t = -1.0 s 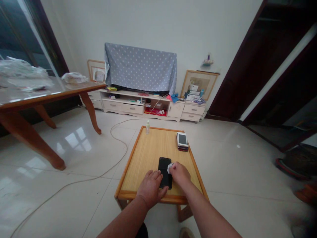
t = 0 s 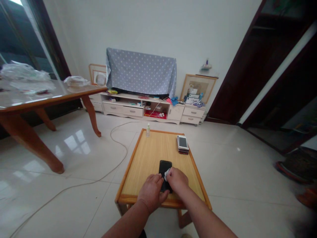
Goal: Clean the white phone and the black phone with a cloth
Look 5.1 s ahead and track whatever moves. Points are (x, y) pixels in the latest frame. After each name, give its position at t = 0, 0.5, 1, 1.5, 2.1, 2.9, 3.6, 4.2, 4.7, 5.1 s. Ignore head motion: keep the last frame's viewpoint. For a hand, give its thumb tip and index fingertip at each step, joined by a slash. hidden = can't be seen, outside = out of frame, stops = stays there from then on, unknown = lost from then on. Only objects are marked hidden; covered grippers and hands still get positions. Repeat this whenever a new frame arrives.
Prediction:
small white cloth: (167, 175) (166, 176) (165, 172) (163, 161) (163, 162) (166, 162) (164, 171) (170, 180) (171, 185) (169, 184)
right hand: (170, 175)/(170, 176) (169, 176)/(169, 178) (167, 173)/(167, 175) (165, 163)/(166, 164) (166, 161)/(167, 161) (168, 161)/(169, 161) (168, 170)/(167, 171) (174, 182)/(173, 184) (173, 190)/(173, 188) (173, 189)/(172, 188)

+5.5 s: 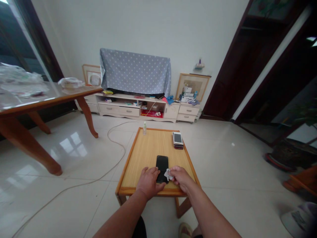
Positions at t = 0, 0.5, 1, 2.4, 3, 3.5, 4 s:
small white cloth: (168, 175) (167, 175) (162, 177) (162, 159) (163, 157) (164, 159) (163, 163)
left hand: (164, 185)/(161, 173) (164, 185)/(161, 174) (160, 187)/(159, 174) (160, 179)/(160, 171) stops
right hand: (170, 173)/(169, 174) (170, 177)/(166, 176) (161, 190)/(159, 181) (160, 165)/(160, 159) (161, 162)/(160, 157) (161, 166)/(161, 160) (159, 170)/(159, 164)

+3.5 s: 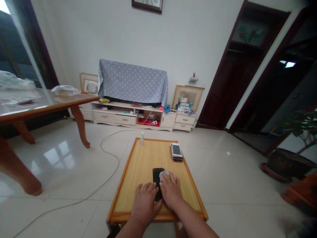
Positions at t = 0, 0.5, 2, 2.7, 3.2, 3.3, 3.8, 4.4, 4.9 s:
black phone: (158, 183) (159, 182) (160, 183) (160, 184) (161, 183) (161, 183) (161, 183) (166, 182) (167, 184)
small white cloth: (164, 175) (163, 181) (160, 177) (162, 172) (164, 171) (161, 170) (164, 172) (166, 191) (165, 187)
right hand: (162, 184)/(161, 176) (160, 190)/(159, 182) (158, 183)/(155, 178) (160, 178)/(159, 172) (160, 176)/(159, 171) (158, 174)/(157, 170) (162, 179)/(161, 173) (164, 199)/(161, 190) (169, 190)/(166, 179)

